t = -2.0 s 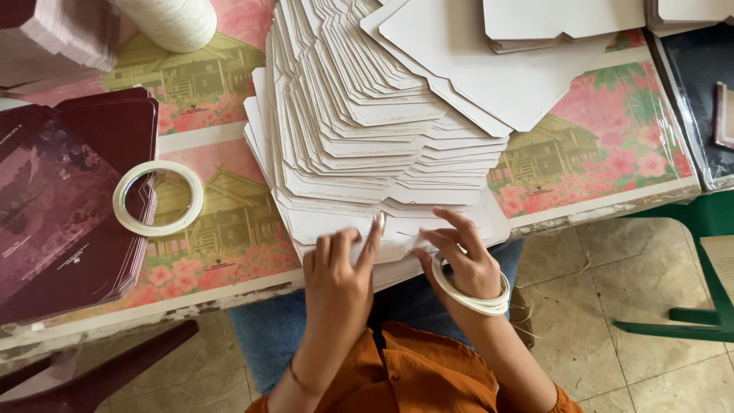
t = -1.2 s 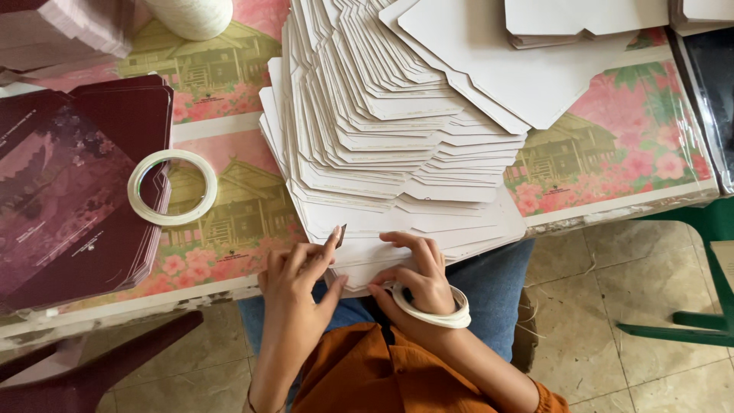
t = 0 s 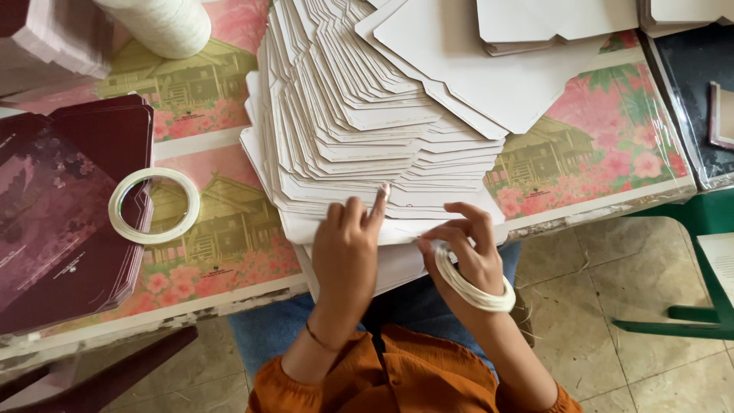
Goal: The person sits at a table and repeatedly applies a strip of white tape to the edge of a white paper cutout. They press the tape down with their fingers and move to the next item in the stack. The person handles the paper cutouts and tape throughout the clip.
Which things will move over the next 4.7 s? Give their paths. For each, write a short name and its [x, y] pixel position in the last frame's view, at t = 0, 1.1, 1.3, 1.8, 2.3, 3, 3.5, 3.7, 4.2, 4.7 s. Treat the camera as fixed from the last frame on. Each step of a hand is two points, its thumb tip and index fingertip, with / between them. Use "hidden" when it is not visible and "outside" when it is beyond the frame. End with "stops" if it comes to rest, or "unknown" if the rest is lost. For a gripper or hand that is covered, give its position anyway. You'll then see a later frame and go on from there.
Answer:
white tape roll: [474, 281] [411, 315] [415, 320] [495, 288] [481, 286] [470, 278] [456, 308] [426, 310] [451, 307] [480, 291]
bunch of white paper cutouts: [393, 235] [388, 255] [390, 256] [394, 252] [396, 244] [393, 239] [393, 247] [390, 252] [390, 251] [394, 246]
left hand: [363, 218]/[380, 197] [331, 289]/[329, 246] [342, 291]/[335, 241] [344, 294]/[338, 247] [387, 275]/[373, 226] [354, 261]/[382, 232] [341, 256]/[371, 229] [335, 283]/[331, 242] [341, 288]/[331, 237] [412, 280]/[400, 230]
right hand: [423, 240]/[426, 237] [354, 287]/[359, 290] [355, 292]/[358, 283] [430, 278]/[435, 274] [424, 261]/[439, 262] [418, 241]/[415, 234] [403, 278]/[402, 273] [365, 289]/[372, 289] [385, 286]/[394, 280] [425, 259]/[435, 260]

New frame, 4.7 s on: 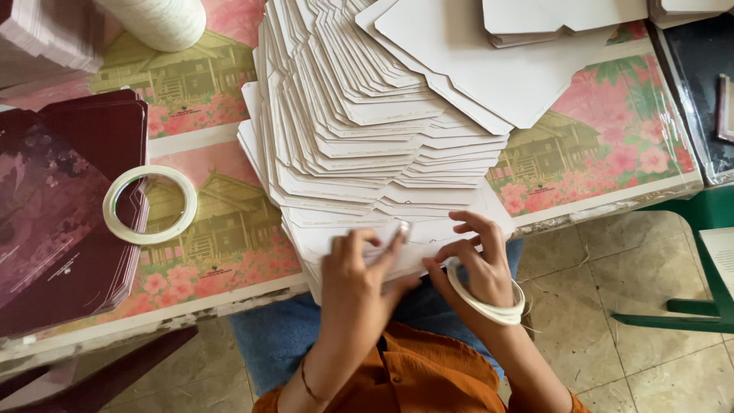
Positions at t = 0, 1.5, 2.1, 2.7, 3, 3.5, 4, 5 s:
white tape roll: [485, 291] [440, 293] [416, 290] [462, 274] [479, 283] [464, 309] [416, 318] [473, 284]
left hand: [415, 280]/[403, 229] [324, 247]/[353, 212] [331, 262]/[315, 210] [328, 283]/[349, 248] [369, 270]/[391, 245] [349, 274]/[373, 241] [346, 291]/[330, 244] [362, 225]/[380, 208]
right hand: [428, 258]/[439, 260] [389, 260]/[387, 250] [350, 265]/[358, 243] [422, 243]/[427, 242] [421, 245]/[424, 241] [406, 285]/[411, 271] [355, 293]/[361, 294] [424, 243]/[428, 242]

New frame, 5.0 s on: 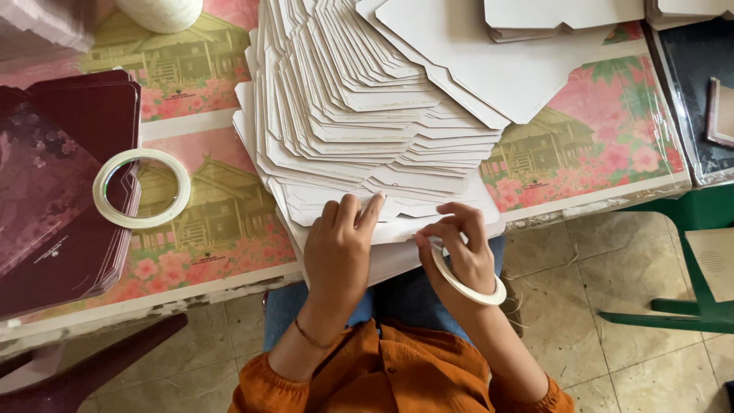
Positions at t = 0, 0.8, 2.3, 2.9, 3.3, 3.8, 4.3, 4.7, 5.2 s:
white tape roll: [468, 275] [432, 300] [470, 271] [448, 301] [403, 303] [477, 273] [485, 285] [476, 259] [468, 297]
left hand: [359, 215]/[377, 198] [331, 264]/[326, 225] [349, 243]/[374, 214] [334, 263]/[354, 227] [336, 273]/[317, 225] [331, 276]/[324, 226] [411, 260]/[415, 218] [355, 238]/[382, 207] [388, 252]/[403, 226]
right hand: [421, 234]/[424, 233] [376, 278]/[377, 275] [421, 232]/[420, 224] [392, 274]/[391, 258] [345, 268]/[347, 274] [423, 255]/[429, 259] [428, 249]/[433, 248] [420, 233]/[424, 222] [416, 263]/[424, 264]

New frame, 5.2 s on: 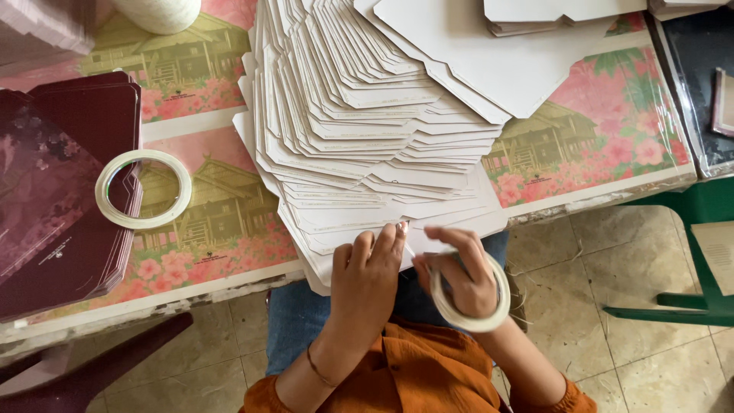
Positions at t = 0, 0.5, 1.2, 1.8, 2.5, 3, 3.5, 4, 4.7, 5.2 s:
white tape roll: [469, 293] [421, 300] [476, 274] [470, 267] [448, 295] [405, 307] [473, 278] [464, 264] [451, 298] [407, 308]
bunch of white paper cutouts: [395, 237] [391, 242] [394, 235] [390, 228] [390, 238] [390, 242] [395, 235] [393, 220] [392, 235] [390, 240]
left hand: [388, 249]/[403, 222] [327, 278]/[325, 237] [347, 280]/[343, 231] [352, 203]/[376, 178] [331, 261]/[352, 226] [338, 277]/[327, 231] [367, 272]/[355, 231] [344, 191]/[372, 166] [327, 253]/[356, 220] [339, 277]/[325, 230]
right hand: [416, 260]/[424, 261] [357, 285]/[361, 289] [422, 256]/[431, 257] [426, 224]/[423, 219] [393, 276]/[390, 259] [341, 292]/[347, 274] [420, 251]/[430, 254] [419, 222]/[419, 221] [396, 269]/[396, 260] [345, 277]/[355, 266]

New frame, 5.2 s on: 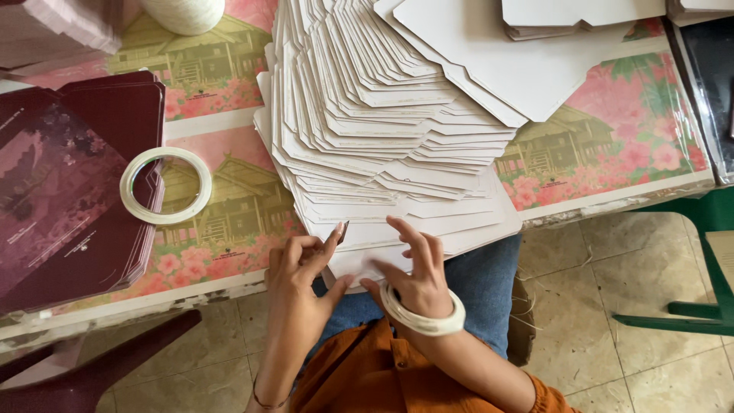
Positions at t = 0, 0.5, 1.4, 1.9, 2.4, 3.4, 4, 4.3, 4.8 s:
white tape roll: [422, 307] [479, 285] [488, 271] [485, 297] [485, 305] [455, 310] [446, 306] [507, 284] [513, 291]
left hand: [353, 275]/[341, 229] [380, 269]/[369, 216] [380, 265]/[404, 240] [342, 253]/[375, 225] [383, 247]/[397, 224] [354, 276]/[346, 231] [362, 282]/[349, 234] [359, 283]/[349, 236] [388, 253]/[417, 217]
right hand: [360, 276]/[371, 264] [428, 257]/[439, 258] [438, 236]/[441, 235] [438, 256]/[437, 255] [439, 267]/[437, 261] [394, 292]/[394, 290] [391, 281]/[400, 285] [446, 255]/[458, 256] [453, 249]/[462, 248]

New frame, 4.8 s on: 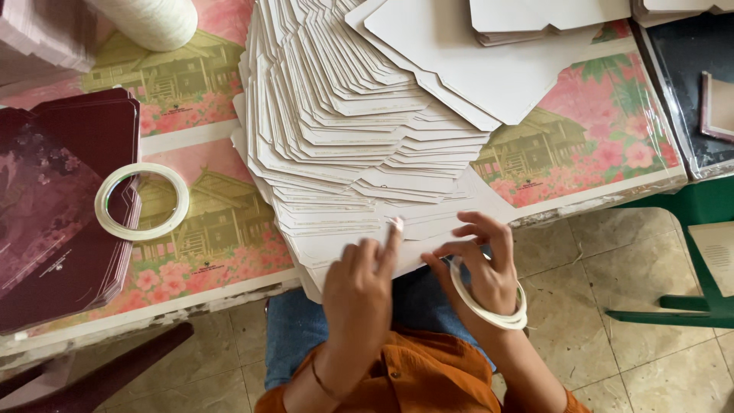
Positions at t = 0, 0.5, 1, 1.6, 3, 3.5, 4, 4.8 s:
white tape roll: [487, 294] [466, 281] [447, 307] [431, 308] [451, 290] [397, 305] [457, 286] [465, 271]
left hand: [368, 259]/[394, 223] [357, 268]/[381, 240] [346, 274]/[361, 239] [341, 288]/[326, 243] [367, 268]/[392, 246] [321, 275]/[315, 235] [329, 274]/[313, 224] [335, 275]/[320, 227]
right hand: [429, 254]/[438, 253] [417, 242]/[416, 241] [393, 286]/[394, 273] [367, 293]/[374, 274] [411, 256]/[407, 258] [342, 284]/[339, 284] [394, 269]/[409, 265] [410, 254]/[419, 258]

